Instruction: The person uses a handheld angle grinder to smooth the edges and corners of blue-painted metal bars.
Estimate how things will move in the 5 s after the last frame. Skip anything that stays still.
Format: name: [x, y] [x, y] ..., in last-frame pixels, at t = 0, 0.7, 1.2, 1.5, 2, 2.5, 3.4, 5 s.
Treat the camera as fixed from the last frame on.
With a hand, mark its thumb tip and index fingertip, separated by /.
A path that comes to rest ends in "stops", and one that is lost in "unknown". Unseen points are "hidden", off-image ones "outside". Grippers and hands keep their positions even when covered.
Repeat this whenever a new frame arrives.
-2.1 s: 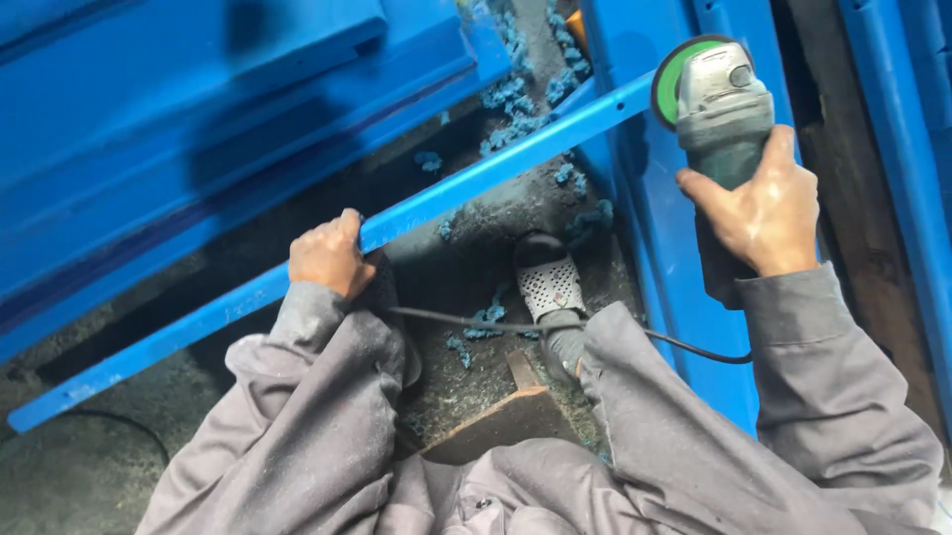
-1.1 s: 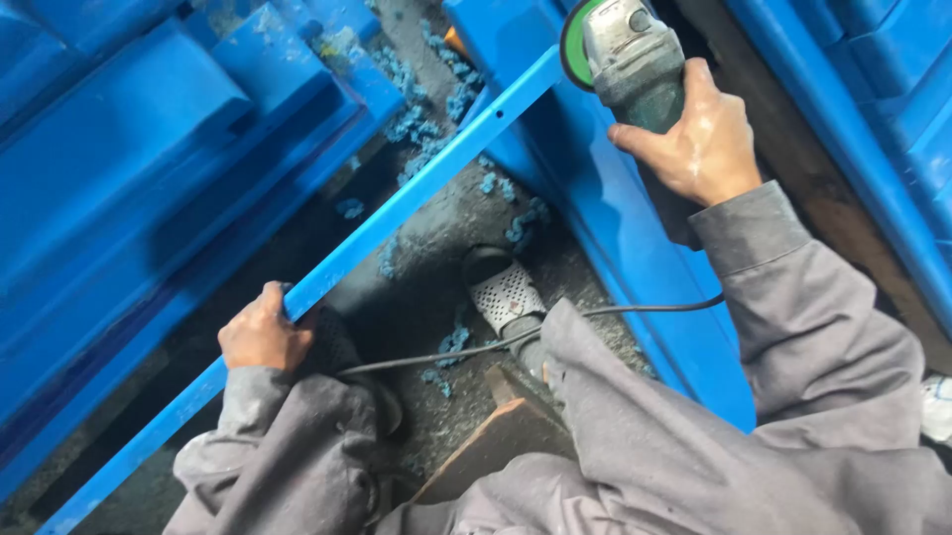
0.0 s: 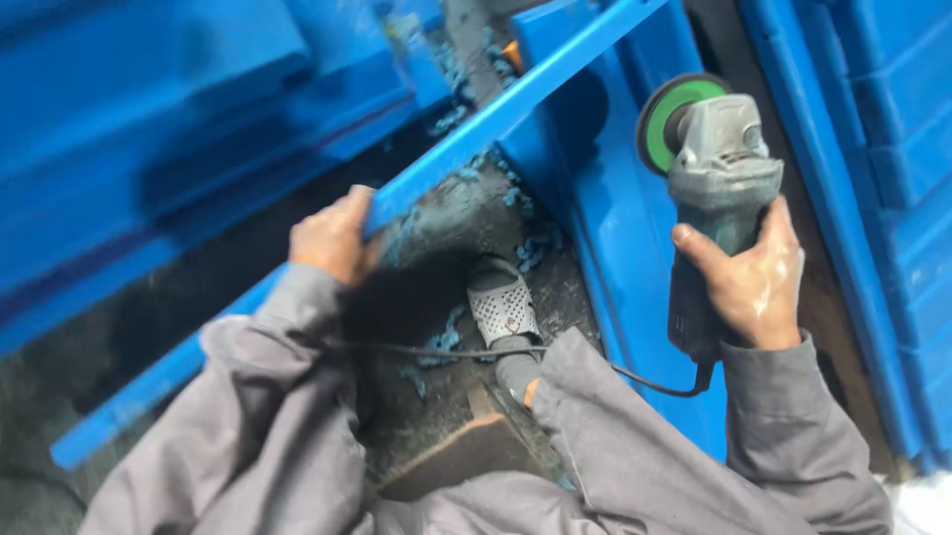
angle grinder with green disc: [720, 201] [479, 146] [321, 265] [529, 147] [351, 234] [652, 79] [337, 250] [69, 431]
long blue bar with holes: [394, 201] [379, 179] [377, 177] [359, 207] [383, 164] [380, 183] [341, 210] [321, 241]
left hand: [382, 234]/[364, 210] [248, 297]/[224, 290] [247, 309]/[227, 295] [245, 311]/[225, 302] [234, 312]/[222, 293] [257, 298]/[229, 293] [143, 374]/[113, 361] [152, 373]/[127, 362]
right hand: [677, 230]/[737, 189] [477, 204]/[517, 149] [356, 306]/[348, 234] [513, 202]/[553, 156] [391, 276]/[398, 200] [618, 127]/[681, 85] [353, 304]/[366, 233] [120, 459]/[90, 402]

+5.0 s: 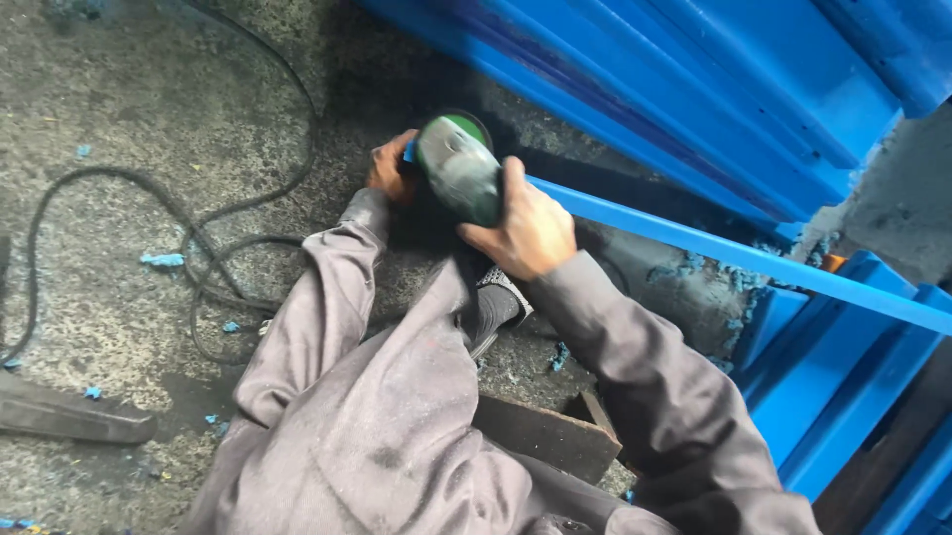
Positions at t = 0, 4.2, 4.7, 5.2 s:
long blue bar with holes: [699, 245] [678, 20] [728, 110] [689, 298]
left hand: [429, 164]/[428, 139] [668, 44]/outside [721, 143]/[740, 108] [703, 327]/[724, 307]

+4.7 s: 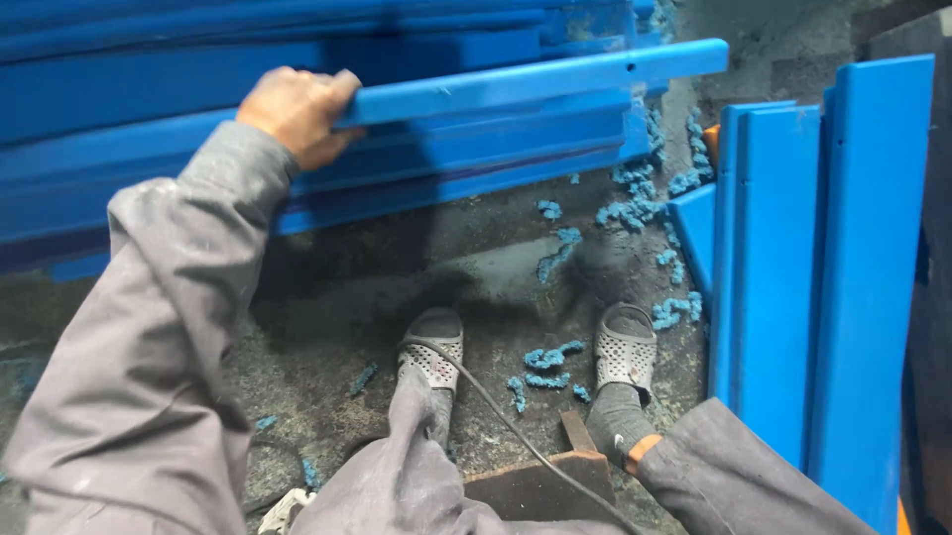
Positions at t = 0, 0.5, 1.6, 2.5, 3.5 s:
angle grinder with green disc: hidden hidden [679, 225] [771, 226] [222, 327]
long blue bar with holes: [335, 110] [467, 249] [458, 247] [440, 228] [419, 279]
left hand: [360, 131]/[343, 100] [507, 259]/[506, 232] [429, 266]/[429, 249] [223, 291]/[218, 274] [159, 329]/[107, 308]

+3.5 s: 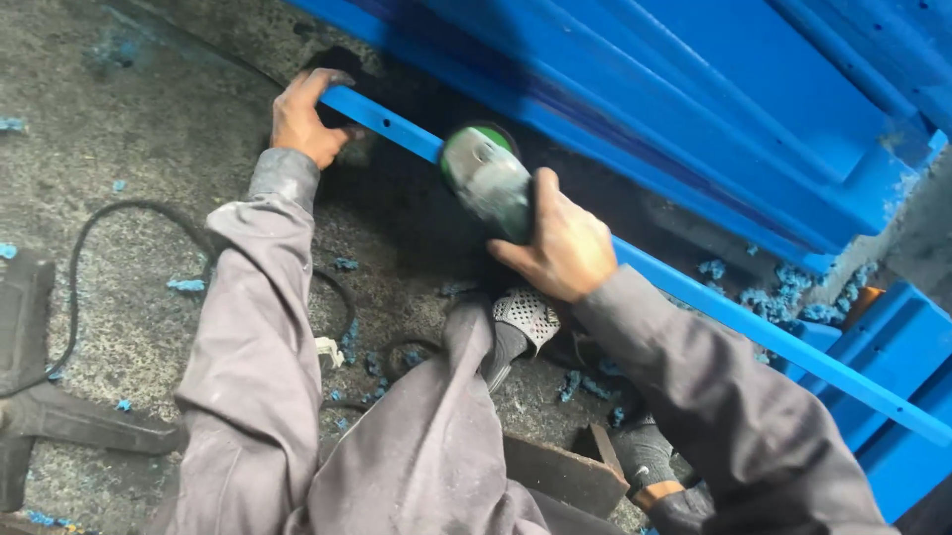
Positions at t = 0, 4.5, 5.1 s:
angle grinder with green disc: [494, 187] hidden [829, 343]
long blue bar with holes: [632, 263] [652, 223] [671, 229]
left hand: [363, 134]/[344, 80] [619, 223]/[650, 199] [624, 215]/[639, 193]

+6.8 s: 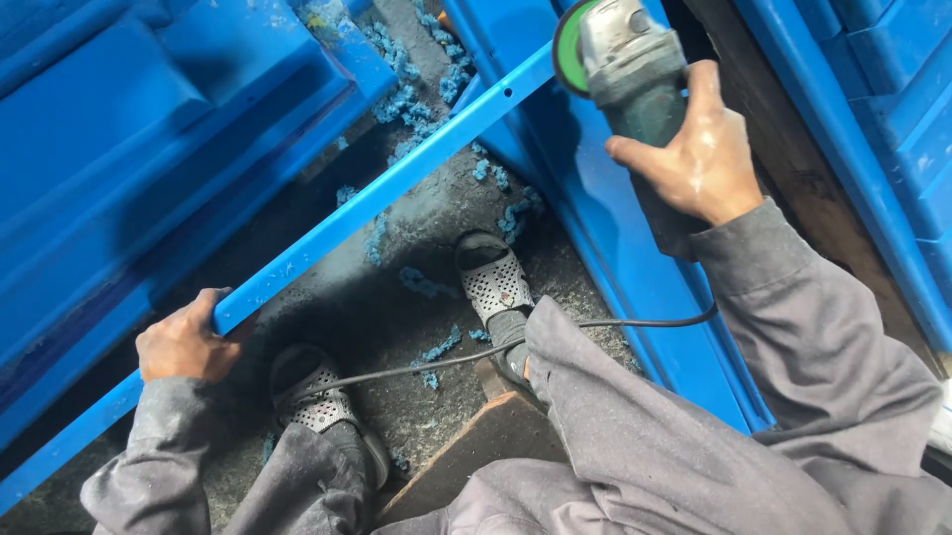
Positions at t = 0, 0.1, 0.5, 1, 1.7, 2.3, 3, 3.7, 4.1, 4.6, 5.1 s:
angle grinder with green disc: [640, 89] [641, 80] [651, 74] [431, 219] [187, 402] [346, 299] [303, 330] [498, 145] [397, 246] [220, 438] [206, 457]
long blue bar with holes: [283, 270] [280, 274] [275, 276] [246, 291] [204, 339] [218, 342] [257, 331] [291, 299] [301, 315] [283, 348] [268, 366]
left hand: [251, 312]/[228, 294] [250, 313]/[227, 296] [244, 315]/[221, 296] [200, 343]/[190, 323] [116, 411]/[110, 405] [149, 411]/[129, 413] [165, 453]/[136, 430] [177, 464]/[149, 455] [164, 482]/[127, 491] [172, 460]/[123, 475] [171, 459]/[122, 470]
right hand: [616, 142]/[686, 81] [620, 133]/[688, 75] [625, 127]/[695, 68] [454, 279]/[465, 198] [243, 434]/[203, 368] [385, 349]/[364, 278] [357, 366]/[318, 292] [500, 200]/[529, 121] [429, 300]/[425, 227] [272, 464]/[222, 411] [256, 482]/[200, 433]

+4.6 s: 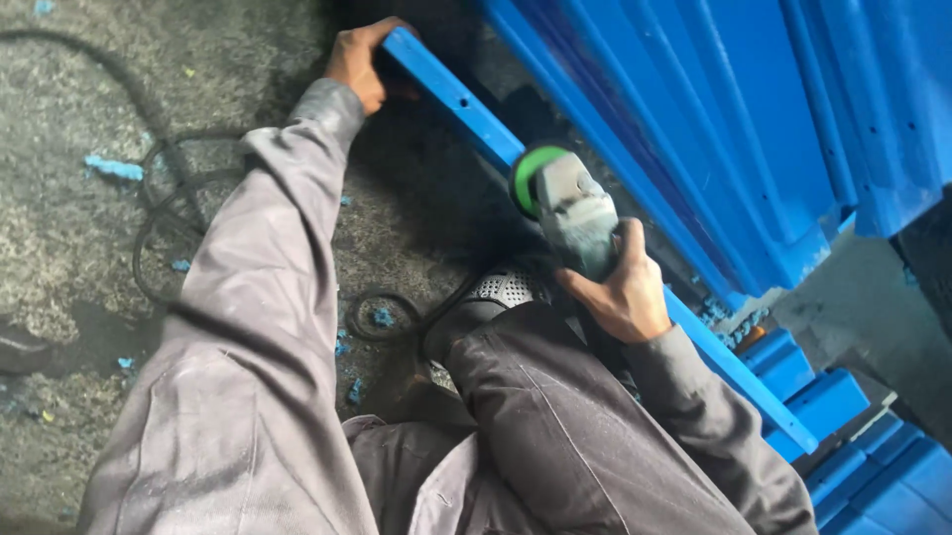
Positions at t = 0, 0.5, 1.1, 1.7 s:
angle grinder with green disc: [576, 220] [561, 210] [533, 176] [478, 122]
long blue bar with holes: [595, 238] [588, 230] [595, 230] [573, 208]
right hand: [562, 275]/[612, 227] [549, 264]/[596, 211] [523, 239]/[574, 187] [468, 190]/[521, 129]

